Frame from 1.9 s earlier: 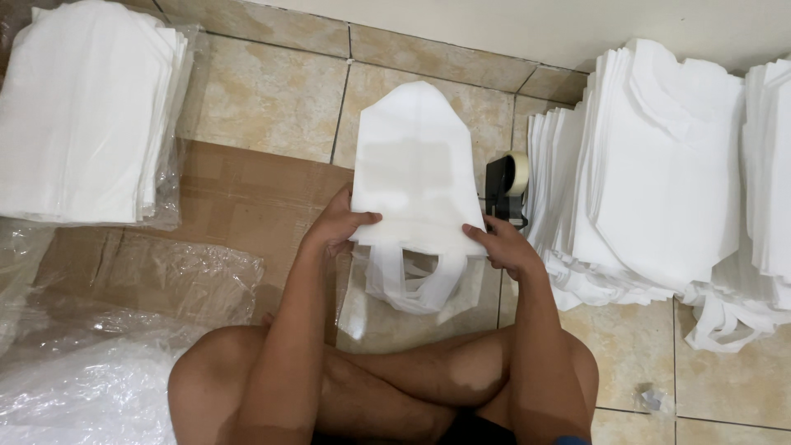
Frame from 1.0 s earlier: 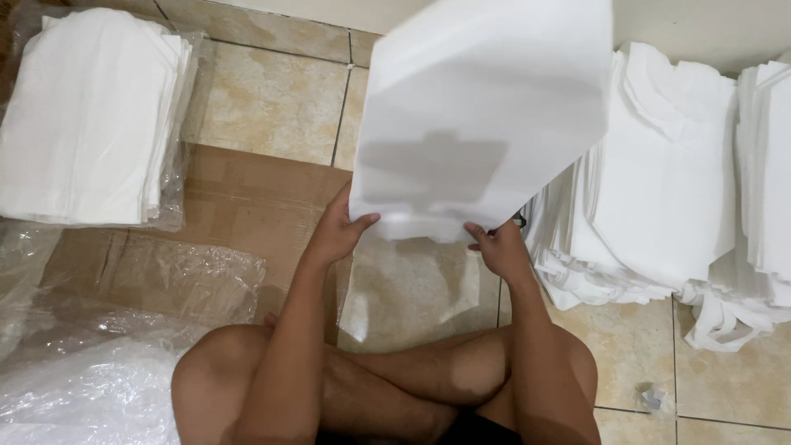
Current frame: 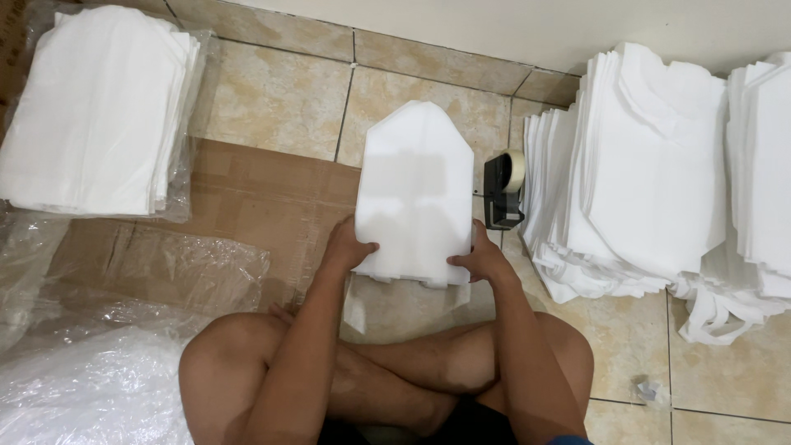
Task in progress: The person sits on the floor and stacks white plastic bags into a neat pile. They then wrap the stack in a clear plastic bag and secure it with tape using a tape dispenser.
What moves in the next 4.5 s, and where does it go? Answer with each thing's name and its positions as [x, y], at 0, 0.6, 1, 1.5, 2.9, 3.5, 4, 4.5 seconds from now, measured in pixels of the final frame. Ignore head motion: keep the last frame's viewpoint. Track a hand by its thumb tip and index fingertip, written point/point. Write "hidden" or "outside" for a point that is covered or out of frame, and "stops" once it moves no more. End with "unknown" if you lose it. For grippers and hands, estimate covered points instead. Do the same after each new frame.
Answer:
stack of white bags: [415, 200] [421, 204] [431, 213] [416, 218] stops
white bag with handles: [655, 167] [655, 167] [655, 167] [655, 167] [600, 208] [450, 219] [439, 177] [417, 204]
left hand: [376, 243]/[362, 219] [367, 239]/[358, 226] [371, 231]/[354, 212] [520, 242]/[521, 224] [541, 207]/[549, 194] [410, 211]/[407, 210] [374, 191]/[376, 164] [368, 227]/[371, 208]
right hand: [447, 258]/[476, 221] [447, 261]/[471, 224] [456, 254]/[481, 221] [572, 250]/[586, 224] [610, 293]/[620, 297] [520, 230]/[542, 206] [479, 190]/[528, 145] [451, 226]/[462, 207]

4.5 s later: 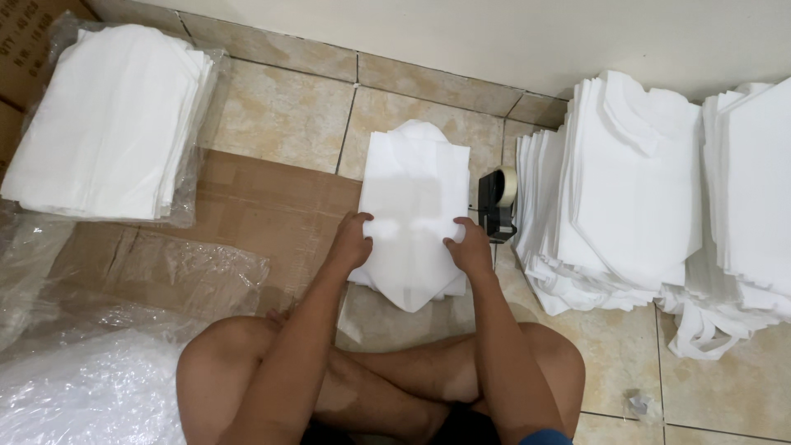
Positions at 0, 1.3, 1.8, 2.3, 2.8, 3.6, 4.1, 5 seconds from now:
white bag with handles: [414, 216] [364, 180] [386, 246] [389, 234] [388, 248] [414, 268] [419, 191] [413, 211]
left hand: [366, 237]/[369, 218] [374, 213]/[351, 166] [310, 201]/[309, 140] [395, 262]/[356, 165] [298, 209]/[322, 199] [385, 149]/[385, 158] [394, 63]/[412, 49] [389, 213]/[370, 187]
right hand: [446, 238]/[457, 220] [401, 283]/[372, 254] [449, 301]/[419, 270] [459, 293]/[429, 272] [462, 336]/[427, 321] [463, 241]/[464, 215] [456, 158]/[476, 134] [428, 194]/[455, 177]

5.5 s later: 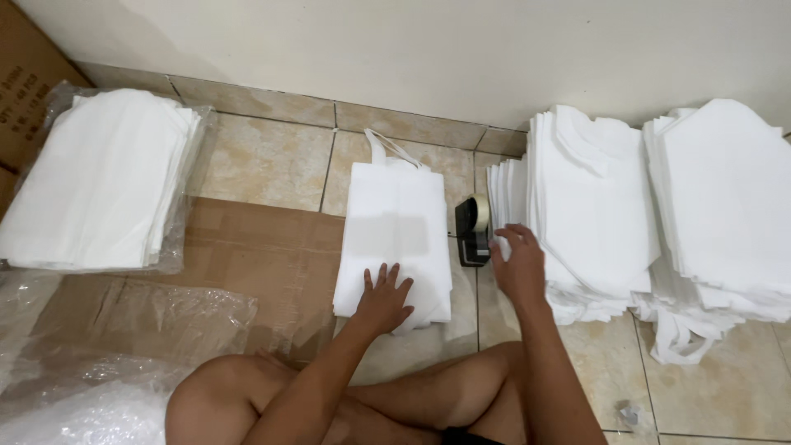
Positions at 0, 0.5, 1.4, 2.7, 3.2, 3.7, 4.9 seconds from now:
white bag with handles: [596, 204] [596, 204] [613, 200] [397, 236] [398, 236] [398, 238] [420, 232]
left hand: [412, 308]/[410, 281] [412, 314]/[413, 286] [419, 305]/[414, 286] [358, 238]/[349, 218] [355, 244]/[349, 227] [351, 252]/[345, 239] [474, 252]/[475, 241]
right hand: [494, 243]/[496, 234] [570, 264]/[568, 255] [697, 251]/[688, 261] [435, 260]/[447, 251] [437, 262]/[452, 246] [439, 267]/[452, 252] [539, 259]/[547, 243]

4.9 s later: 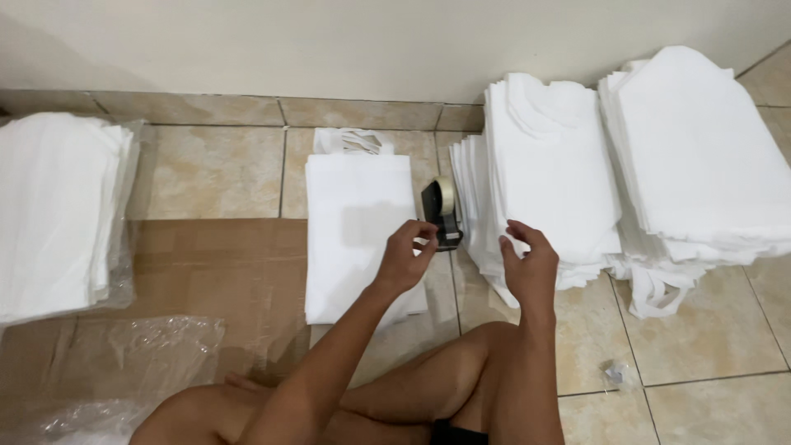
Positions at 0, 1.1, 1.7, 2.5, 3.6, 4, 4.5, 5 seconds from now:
white bag with handles: [554, 171] [579, 164] [438, 162] [367, 213] [364, 239] [363, 240] [368, 232] [368, 232]
left hand: [436, 241]/[436, 229] [520, 218]/[513, 215] [397, 189]/[383, 173] [316, 220]/[301, 200] [321, 254]/[309, 244] [322, 255]/[310, 246] [387, 231]/[381, 214] [518, 233]/[520, 210]
right hand: [502, 241]/[509, 223] [607, 235]/[602, 233] [545, 257]/[537, 224] [410, 190]/[432, 170] [399, 236]/[411, 221] [398, 234]/[409, 220] [468, 225]/[473, 206] [518, 230]/[534, 210]

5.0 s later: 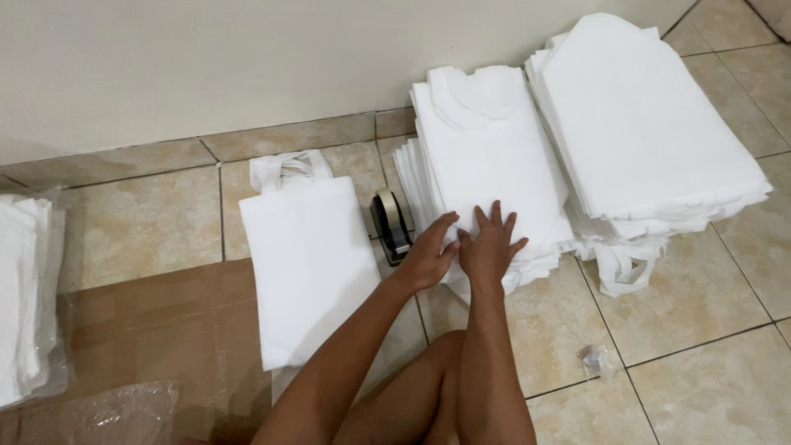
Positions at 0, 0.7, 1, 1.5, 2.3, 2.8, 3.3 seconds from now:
white bag with handles: [494, 161] [445, 156] [408, 171] [337, 288] [316, 270] stops
left hand: [457, 242]/[456, 216] [454, 217]/[441, 193] [372, 200]/[356, 187] [271, 284]/[236, 245] [263, 283]/[251, 262] [266, 285]/[245, 264] [263, 289]/[244, 265]
right hand: [462, 235]/[476, 211] [505, 221]/[496, 221] [467, 244]/[474, 216] [382, 248]/[375, 225] [357, 257]/[367, 237] [347, 265]/[364, 239] [347, 267]/[366, 247]

